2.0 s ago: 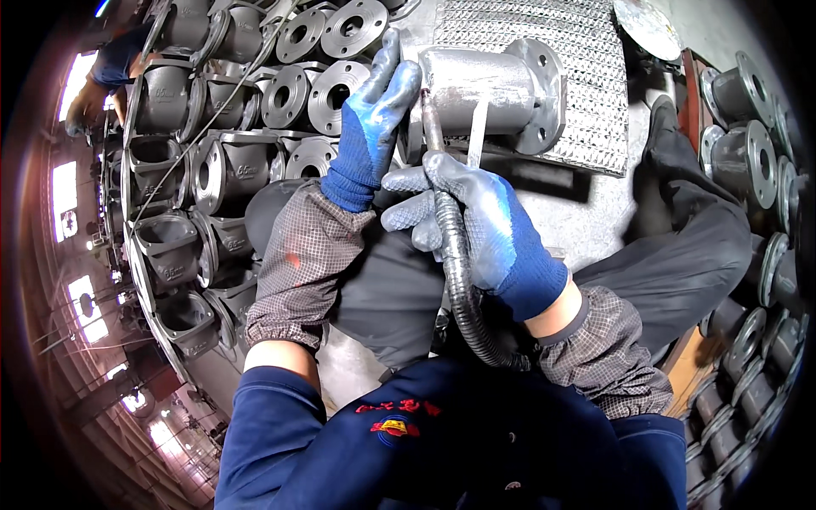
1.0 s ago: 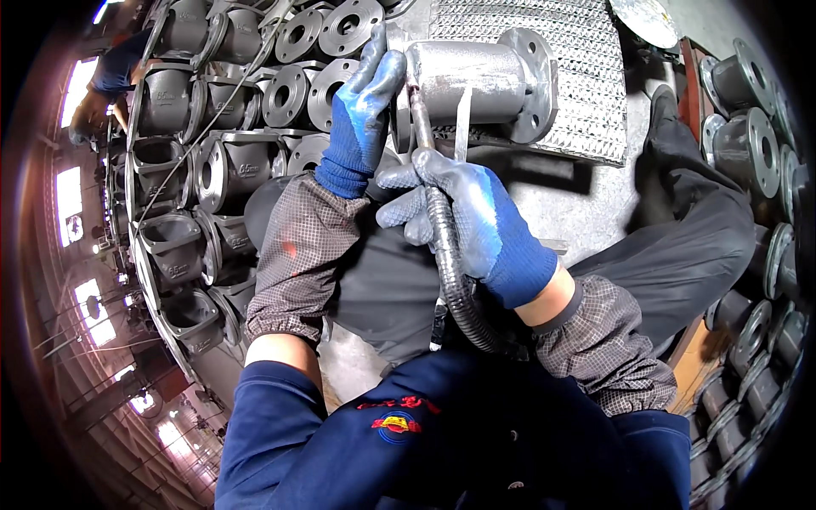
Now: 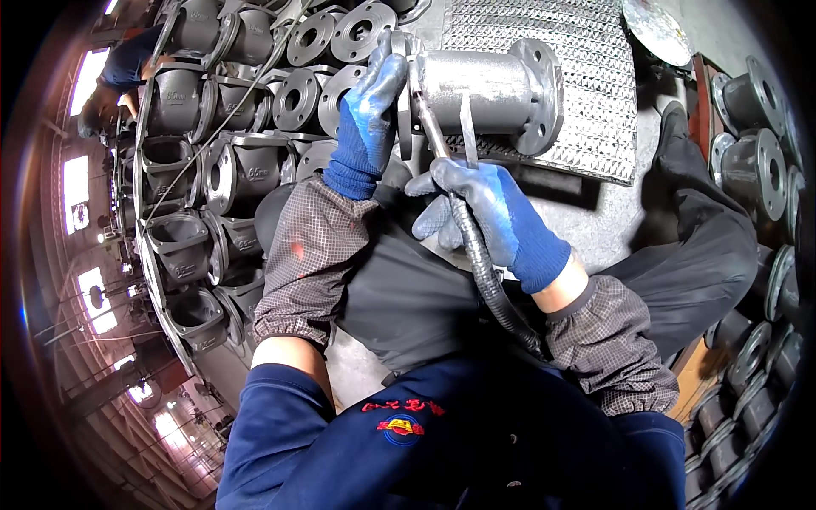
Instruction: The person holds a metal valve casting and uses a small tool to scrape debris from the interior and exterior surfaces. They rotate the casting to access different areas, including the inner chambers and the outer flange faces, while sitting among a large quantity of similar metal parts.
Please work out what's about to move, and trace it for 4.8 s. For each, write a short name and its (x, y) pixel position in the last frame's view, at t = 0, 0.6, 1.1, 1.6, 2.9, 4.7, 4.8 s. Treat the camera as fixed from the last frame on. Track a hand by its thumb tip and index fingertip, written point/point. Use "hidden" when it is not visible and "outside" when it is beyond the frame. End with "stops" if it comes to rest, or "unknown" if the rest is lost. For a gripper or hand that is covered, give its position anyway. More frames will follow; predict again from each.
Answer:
grey flanged valve casting: (474, 93) (473, 91) (472, 87) (471, 89) (477, 106) (460, 81) (460, 81)
pencil grinder with corrugated hose: (464, 219) (480, 206) (497, 200) (472, 211) (585, 194) (599, 166) (599, 165)
flat metal scraper: (471, 147) (473, 125) (479, 117) (466, 139) (570, 194) (608, 72) (608, 72)
left hand: (408, 87)/(407, 49) (399, 83)/(399, 49) (392, 77)/(391, 49) (399, 77)/(397, 46) (415, 74)/(420, 53) (380, 31)/(396, 39) (380, 31)/(395, 37)
right hand: (444, 153)/(419, 182) (443, 138)/(420, 173) (451, 128)/(430, 164) (441, 157)/(424, 188) (555, 91)/(544, 87) (588, 65)/(567, 73) (587, 65)/(567, 74)

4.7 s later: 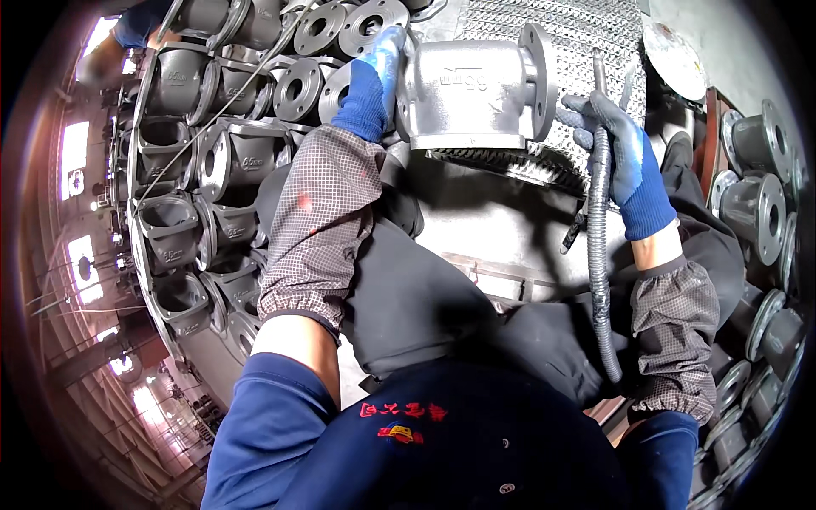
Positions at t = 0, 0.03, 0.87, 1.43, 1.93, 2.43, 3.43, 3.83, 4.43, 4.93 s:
grey flanged valve casting: (469, 92) (469, 92) (552, 106) (495, 120) (500, 116) (520, 103) (541, 121) (533, 126) (532, 151) (534, 155)
pencil grinder with corrugated hose: (598, 198) (598, 198) (642, 220) (599, 196) (584, 201) (583, 219) (594, 233) (634, 224) (544, 66) (531, 70)
flat metal scraper: (622, 105) (622, 104) (677, 121) (631, 83) (620, 96) (632, 102) (642, 173) (658, 136) (529, 58) (519, 45)
left hand: (394, 32)/(410, 41) (395, 32)/(409, 39) (572, 193)/(612, 168) (419, 59)/(449, 69) (436, 63)/(438, 59) (501, 73)/(531, 103) (433, 98)/(457, 96) (472, 99)/(481, 93) (468, 136)/(467, 129) (467, 144)/(465, 129)
right hand: (602, 95)/(580, 100) (601, 95)/(580, 100) (645, 136)/(633, 113) (575, 114)/(572, 86) (584, 94)/(576, 103) (607, 111)/(606, 111) (621, 165)/(612, 161) (632, 142)/(631, 129) (586, 79)/(562, 75) (574, 84)/(559, 74)

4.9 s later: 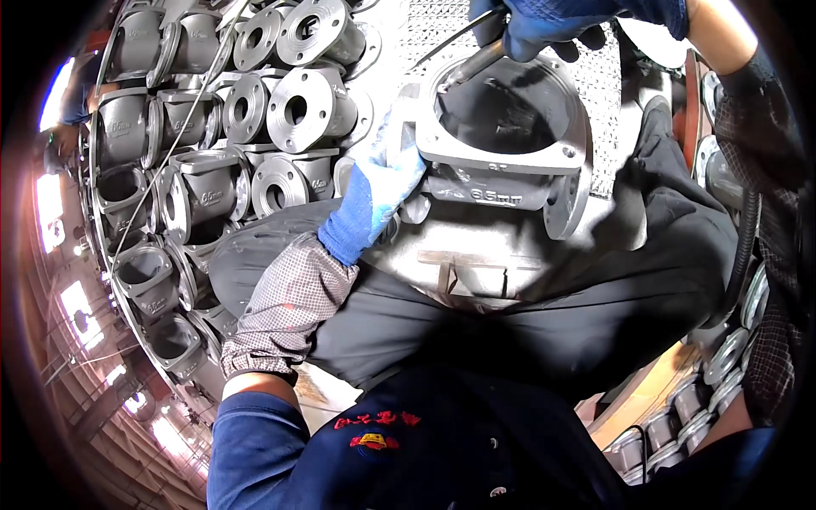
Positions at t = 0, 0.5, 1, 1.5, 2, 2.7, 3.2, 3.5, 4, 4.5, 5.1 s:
grey flanged valve casting: (495, 150) (491, 155) (491, 147) (490, 113) (459, 118) (415, 120) (424, 115) (454, 111) (477, 102) (483, 79) (500, 130)
pencil grinder with corrugated hose: (477, 64) (473, 76) (649, 219) (574, 224) (564, 226) (536, 226) (562, 208) (590, 186) (469, 218) (424, 127) (642, 227)
flat metal scraper: (459, 36) (460, 51) (565, 78) (618, 102) (584, 128) (549, 113) (574, 101) (661, 79) (458, 121) (408, 175) (667, 138)
left hand: (419, 151)/(415, 132) (413, 164)/(410, 143) (414, 161)/(419, 144) (416, 104)/(414, 71) (389, 131)/(348, 70) (337, 137)/(352, 125) (354, 126)/(362, 98) (371, 106)/(382, 68) (378, 85)/(380, 40) (393, 93)/(382, 38) (458, 87)/(420, 31)
right hand: (532, 76)/(512, 63) (563, 100)/(549, 71) (635, 135)/(616, 131) (581, 119)/(572, 120) (550, 141)/(547, 122) (516, 124)/(511, 120) (541, 114)/(532, 106) (597, 76)/(564, 47) (430, 138)/(396, 201) (431, 157)/(461, 154) (654, 153)/(656, 160)

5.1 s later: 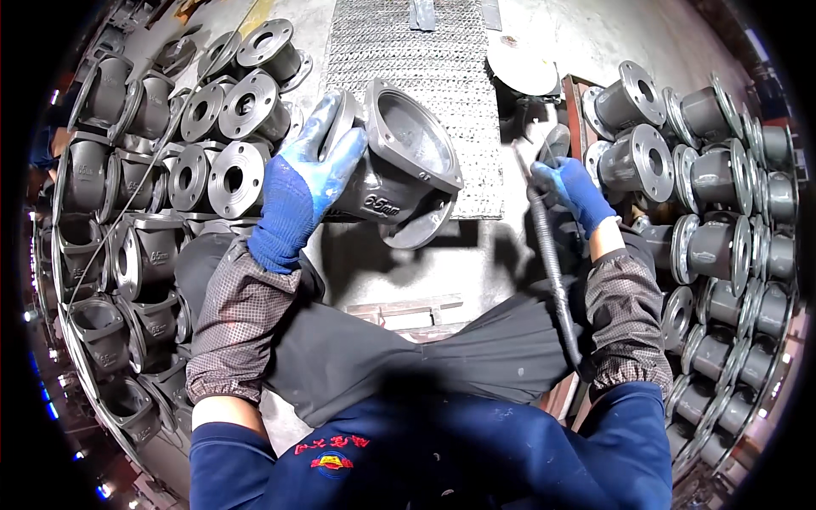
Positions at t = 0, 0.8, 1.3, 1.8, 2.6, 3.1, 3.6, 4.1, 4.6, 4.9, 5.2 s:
grey flanged valve casting: (393, 166) (390, 162) (391, 153) (387, 151) (387, 151) (353, 161) (337, 184) stops
pencil grinder with corrugated hose: (542, 229) (493, 304) stops
flat metal scraper: (546, 150) (555, 176) (544, 111) (544, 107) (537, 109) (439, 73) (443, 86) (414, 85) (432, 92) (439, 92) (438, 91)
left hand: (359, 137)/(332, 99) (347, 140)/(331, 100) (342, 142)/(327, 103) (330, 143)/(314, 104) (326, 145)/(308, 105) (292, 159)/(277, 125) (280, 179)/(266, 154) (278, 182)/(267, 158) (280, 183)/(268, 156) (279, 186)/(265, 155) (278, 184)/(271, 168)
right hand: (536, 165)/(541, 172) (542, 152)/(537, 145) (549, 115)/(543, 113) (553, 116)/(548, 107) (536, 121)/(532, 114) (470, 84)/(447, 68) (369, 134)/(354, 138) (347, 137)/(339, 134) stops

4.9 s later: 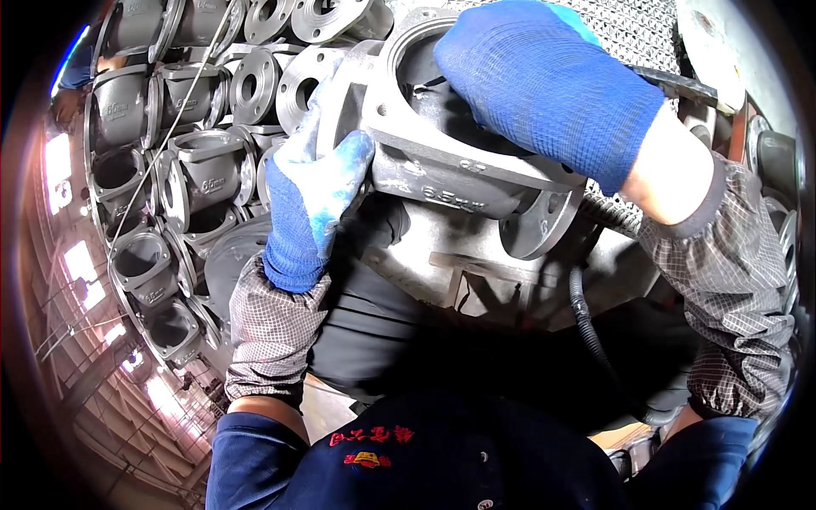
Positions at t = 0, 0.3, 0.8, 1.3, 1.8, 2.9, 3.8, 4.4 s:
grey flanged valve casting: (449, 156) (449, 154) (453, 153) (443, 152) (457, 151) (461, 154) (507, 160) (511, 164)
flat metal scraper: (650, 78) (646, 73) (652, 70) (625, 63) (627, 71) (633, 63) (621, 122) (736, 136)
left hand: (363, 139)/(345, 87) (361, 138)/(353, 106) (362, 133)/(348, 97) (346, 139)/(327, 96) (370, 127)/(344, 84) (367, 136)/(353, 95) (421, 148)/(405, 62) (434, 140)/(425, 58)
right hand: (469, 88)/(466, 72) (476, 92)/(472, 78) (468, 81)/(460, 79) (457, 69)/(467, 74) (458, 71)/(452, 68) (471, 67)/(476, 67) (686, 161)/(653, 130) (621, 126)/(618, 121)

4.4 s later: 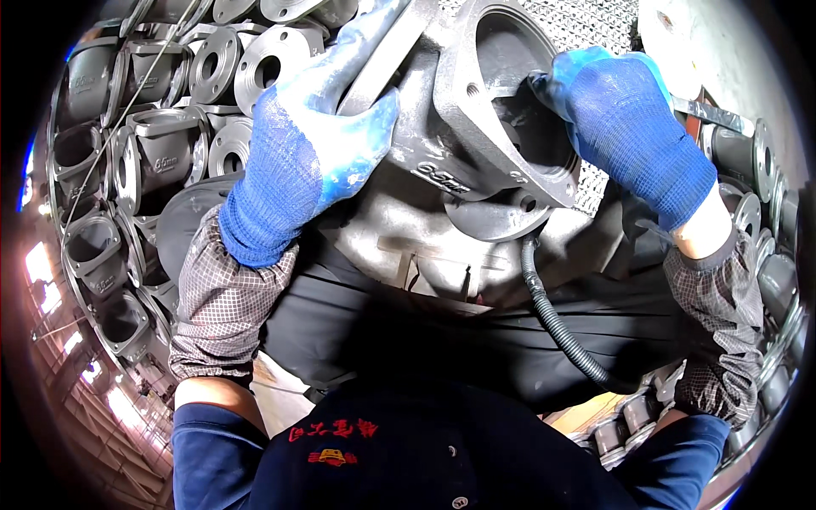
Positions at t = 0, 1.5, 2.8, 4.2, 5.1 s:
grey flanged valve casting: (469, 117) (473, 114) (482, 122) (487, 123) (475, 122)
flat metal scraper: (689, 108) (682, 67) (561, 105) (716, 94) (658, 92)
left hand: (395, 93)/(395, 18) (402, 93)/(403, 15) (413, 105)/(421, 66) (396, 97)/(406, 15) (398, 95)/(411, 29)
right hand: (575, 100)/(572, 95) (565, 78)/(566, 69) (602, 114)/(598, 111) (584, 104)/(585, 83) (545, 107)/(548, 100)

